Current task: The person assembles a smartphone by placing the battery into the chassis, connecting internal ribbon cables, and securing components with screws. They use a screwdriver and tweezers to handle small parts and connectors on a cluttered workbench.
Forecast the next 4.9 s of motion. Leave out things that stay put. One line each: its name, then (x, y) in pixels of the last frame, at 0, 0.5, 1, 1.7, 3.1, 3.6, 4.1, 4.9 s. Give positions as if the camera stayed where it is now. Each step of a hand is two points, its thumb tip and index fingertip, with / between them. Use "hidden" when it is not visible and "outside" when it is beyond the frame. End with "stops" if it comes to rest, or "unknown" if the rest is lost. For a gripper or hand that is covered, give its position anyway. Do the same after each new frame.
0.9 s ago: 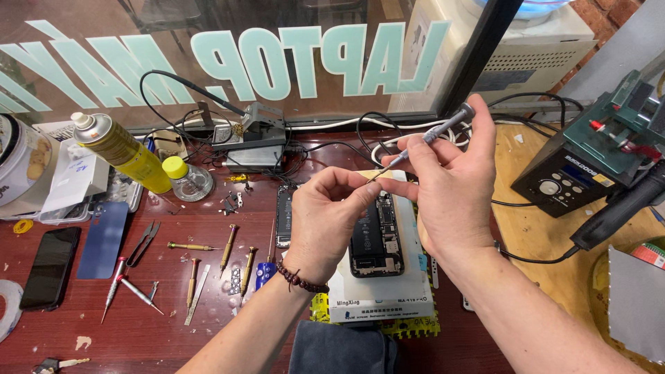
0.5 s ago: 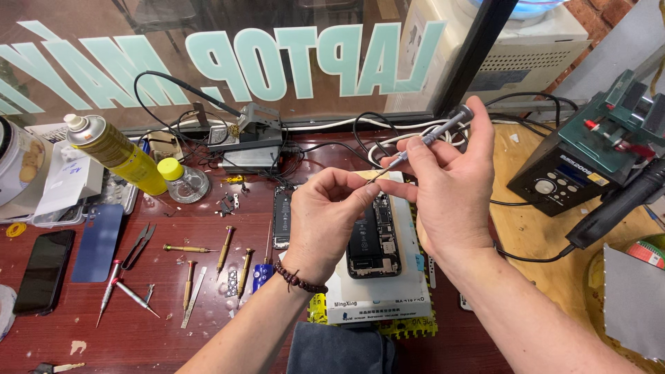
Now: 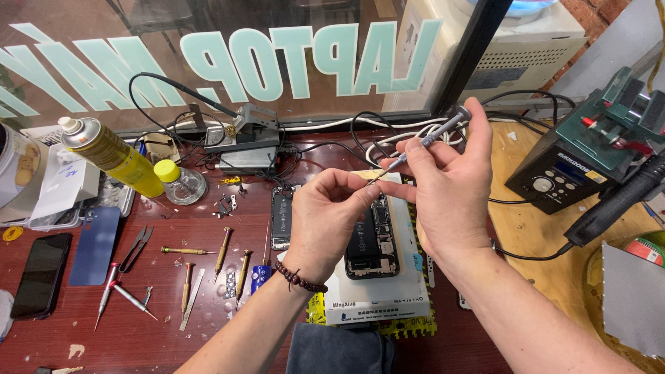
grey precision screwdriver: (424, 141) (422, 145) (425, 145) (404, 160) (423, 158) (401, 173) (398, 177) (398, 183)
left hand: (375, 187)/(368, 188) (374, 190)/(366, 193) (372, 199)/(359, 190) (251, 187)/(249, 187) (320, 208)/(315, 207) (367, 191)/(326, 181) (374, 197)/(329, 171) (368, 205)/(327, 174)
right hand: (414, 142)/(465, 103) (412, 145)/(460, 108) (414, 147)/(463, 110) (389, 163)/(432, 124) (414, 178)/(413, 168) (390, 187)/(390, 188) (382, 192)/(383, 188) (382, 199)/(385, 190)

